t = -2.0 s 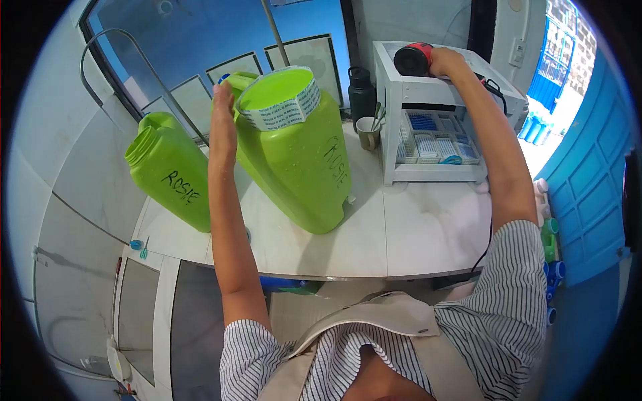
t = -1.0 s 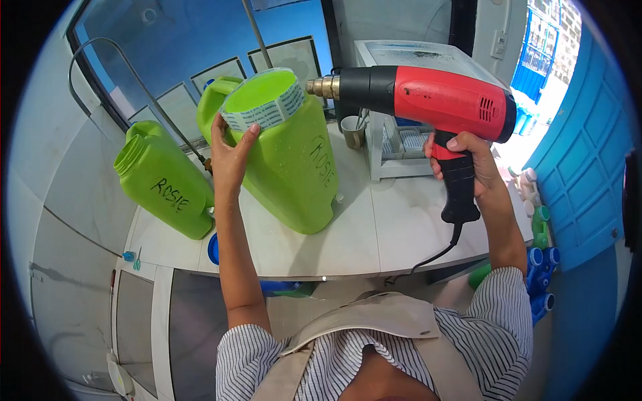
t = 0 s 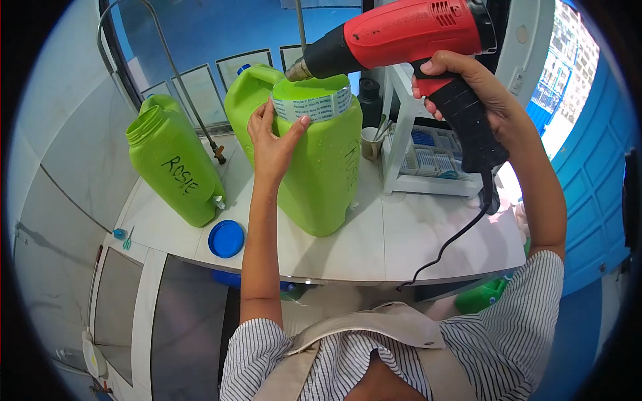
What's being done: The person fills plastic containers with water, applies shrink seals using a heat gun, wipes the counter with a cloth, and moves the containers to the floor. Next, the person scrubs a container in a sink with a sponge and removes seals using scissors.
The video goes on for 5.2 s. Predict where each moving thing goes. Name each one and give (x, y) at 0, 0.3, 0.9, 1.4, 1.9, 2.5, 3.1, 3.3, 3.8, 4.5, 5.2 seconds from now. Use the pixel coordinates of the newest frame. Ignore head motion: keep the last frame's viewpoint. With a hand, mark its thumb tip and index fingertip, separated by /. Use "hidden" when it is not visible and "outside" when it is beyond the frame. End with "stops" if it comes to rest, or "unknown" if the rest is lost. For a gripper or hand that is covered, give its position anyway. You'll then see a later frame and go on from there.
red and black heat gun: (421, 42) (442, 52) (500, 93) (469, 77) (482, 144) (342, 253) (320, 271) (370, 274) (468, 107) (373, 272) (499, 151)
left hand: (309, 121)/(272, 100) (304, 122)/(269, 99) (295, 118)/(271, 114) (297, 118)/(282, 113) (274, 127)/(277, 112) (220, 141)/(233, 123) (221, 133)/(241, 113) (255, 129)/(267, 106) (259, 107)/(260, 88) (209, 124)/(226, 103) (289, 78)/(291, 52)
right hand: (426, 67)/(420, 75) (454, 84)/(446, 92) (510, 131)/(494, 132) (476, 99)/(464, 101) (481, 178)/(464, 171) (309, 278)/(316, 268) (295, 286)/(301, 278) (328, 292)/(349, 270) (469, 138)/(452, 139) (315, 252)/(334, 229) (458, 191)/(468, 182)

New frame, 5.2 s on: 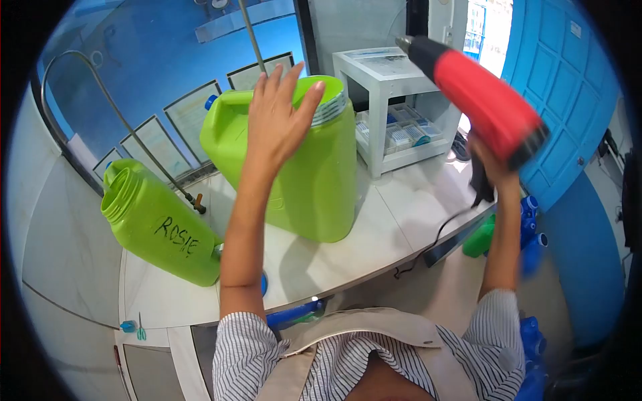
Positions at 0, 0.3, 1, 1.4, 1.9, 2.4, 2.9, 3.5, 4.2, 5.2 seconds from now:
red and black heat gun: (483, 102) (407, 50) (395, 61) stops
green water container with green lid: (296, 165) (296, 165) (283, 171) (283, 162) (310, 167) (319, 162) (328, 171) stops
large printed shrink seal band: (330, 108) (330, 108) (330, 108) (321, 103) (324, 80) (311, 82) (316, 79) stops
small printed shrink seal: hidden hidden hidden hidden hidden hidden hidden (442, 153) (402, 164) (316, 146)
left hand: (312, 83)/(289, 61) (346, 99)/(322, 75) (183, 152)/(193, 143) (221, 173)/(230, 170) (345, 228)/(316, 233) (347, 230)/(317, 235) (424, 202)/(421, 183) (438, 161)/(432, 158) (395, 171)/(389, 165) (329, 145)/(290, 138)
right hand: (464, 144)/(466, 134) (415, 63)/(411, 49) (367, 126)/(379, 89) (332, 144)/(364, 110) (357, 78)/(342, 78) (433, 127)/(431, 126) (439, 115)/(435, 112) (448, 167)/(458, 138) (414, 154)/(410, 151) (405, 56)/(406, 51)

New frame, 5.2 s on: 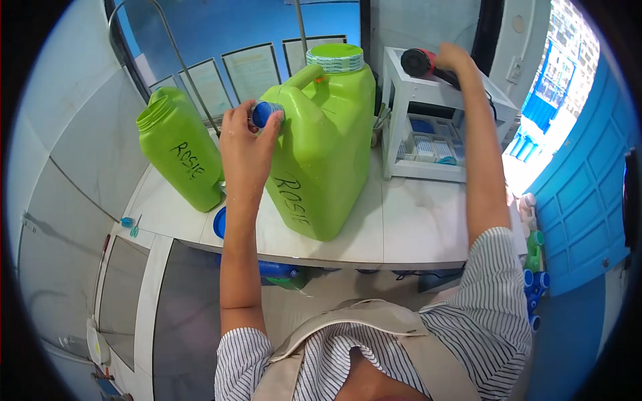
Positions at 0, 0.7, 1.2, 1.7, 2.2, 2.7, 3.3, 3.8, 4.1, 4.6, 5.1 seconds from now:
red and black heat gun: (425, 63) (486, 90) (423, 207) (396, 216) (425, 158) (478, 96) (443, 62) (448, 73) stops
green water container with green lid: (319, 145) (319, 145) (319, 145) (319, 145) (319, 145) (319, 145) (319, 145) (324, 139) (319, 144) (324, 171) (317, 213)
large printed shrink seal band: (336, 64) (336, 64) (336, 64) (336, 64) (336, 64) (336, 64) (336, 64) (336, 64) (326, 67) (336, 86) (328, 122)
left hand: (278, 115)/(254, 103) (278, 129)/(237, 110) (269, 146)/(229, 123) (262, 155)/(229, 125) (268, 160)/(232, 127) (272, 123)/(248, 100) (281, 112)/(261, 105) (306, 86)/(296, 75) (298, 87)/(295, 73) (272, 104)/(287, 93) (267, 136)/(266, 134)
right hand: (435, 62)/(440, 59) (472, 134)/(464, 113) (385, 271)/(388, 235) (355, 281)/(367, 243) (403, 224)/(400, 199) (468, 147)/(461, 128) (457, 75)/(454, 66) (394, 107)/(380, 104) (372, 122)/(361, 123) (384, 161)/(371, 166) (383, 215)/(366, 213)

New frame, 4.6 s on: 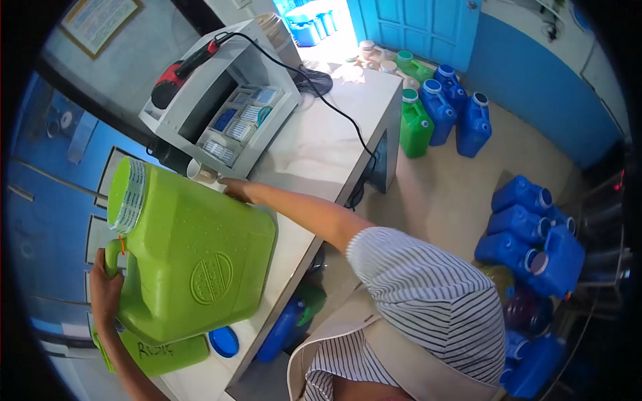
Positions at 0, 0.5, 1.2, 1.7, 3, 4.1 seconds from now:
green water container with green lid: (191, 256) (206, 275) (275, 309) (395, 284) (460, 160) (458, 149)
large printed shrink seal band: (133, 196) (152, 230) (344, 302) (429, 295) (459, 147) hidden
left hand: (115, 275)/(112, 256) (133, 298)/(132, 297) (255, 383)/(245, 369) (390, 317)/(383, 315) (467, 157)/(468, 163) (322, 333)/(321, 324)
right hand: (218, 185)/(220, 198) (258, 220)/(251, 233) (359, 249)/(346, 258) (442, 241)/(433, 246) (524, 261)/(522, 260) (403, 225)/(397, 226)

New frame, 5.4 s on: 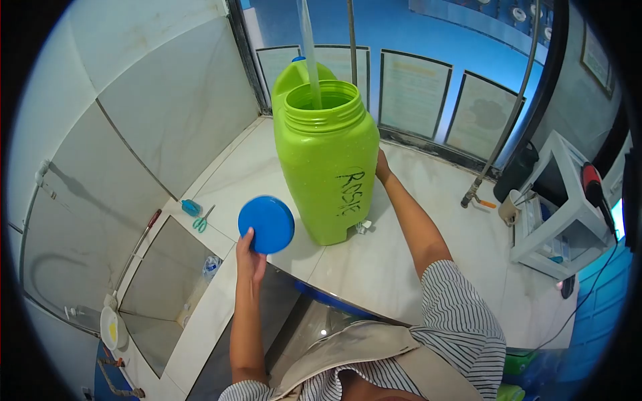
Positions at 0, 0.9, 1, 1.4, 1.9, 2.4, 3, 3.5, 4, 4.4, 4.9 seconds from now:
large round blue lid: (266, 225) (276, 213) (242, 226) (146, 265) (134, 261) (126, 262) (132, 255) (139, 253) (186, 231) (229, 201) (263, 189)
left hand: (250, 227)/(260, 222) (255, 219)/(271, 216) (219, 231)/(233, 227) (136, 257)/(141, 253) (129, 246)/(134, 244) (130, 255)/(131, 253) (132, 247)/(133, 246) (135, 244)/(137, 245) (184, 221)/(182, 222) (232, 215)/(227, 209) (246, 197)/(252, 191)
right hand: (360, 149)/(359, 147) (283, 240)/(291, 217) (264, 246)/(267, 228) (131, 251)/(133, 254) (121, 249)/(122, 249) (119, 249)/(120, 248) (130, 250)/(134, 252) (258, 257)/(262, 254) (312, 235)/(297, 222) (335, 243)/(324, 230) (359, 138)/(352, 137)

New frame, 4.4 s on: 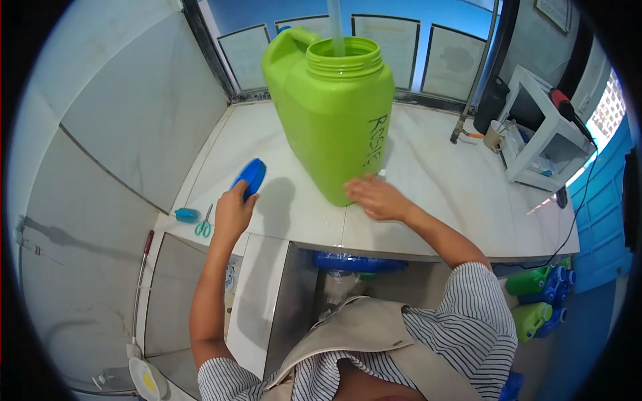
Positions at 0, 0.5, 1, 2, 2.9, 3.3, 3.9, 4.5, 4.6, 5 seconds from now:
large round blue lid: (250, 178) (281, 160) (300, 143) (308, 29) (305, 28) (307, 30) (360, 52) (339, 55) (343, 55) (337, 56)
left hand: (256, 194)/(247, 190) (266, 170)/(267, 164) (291, 141)/(295, 140) (312, 16)/(292, 27) (304, 18)/(294, 29) (307, 22)/(291, 29) (376, 51)/(357, 44) (301, 39)/(297, 48) (313, 35)/(311, 49) (310, 47)/(306, 45)
right hand: (367, 193)/(354, 183) (356, 94)/(347, 95) (359, 108)/(355, 103) (363, 117)/(357, 111) (350, 112)/(346, 109) (379, 133)/(372, 121) (361, 32)/(336, 35) (376, 33)/(365, 43) (369, 32)/(365, 37) (364, 38)/(353, 42)

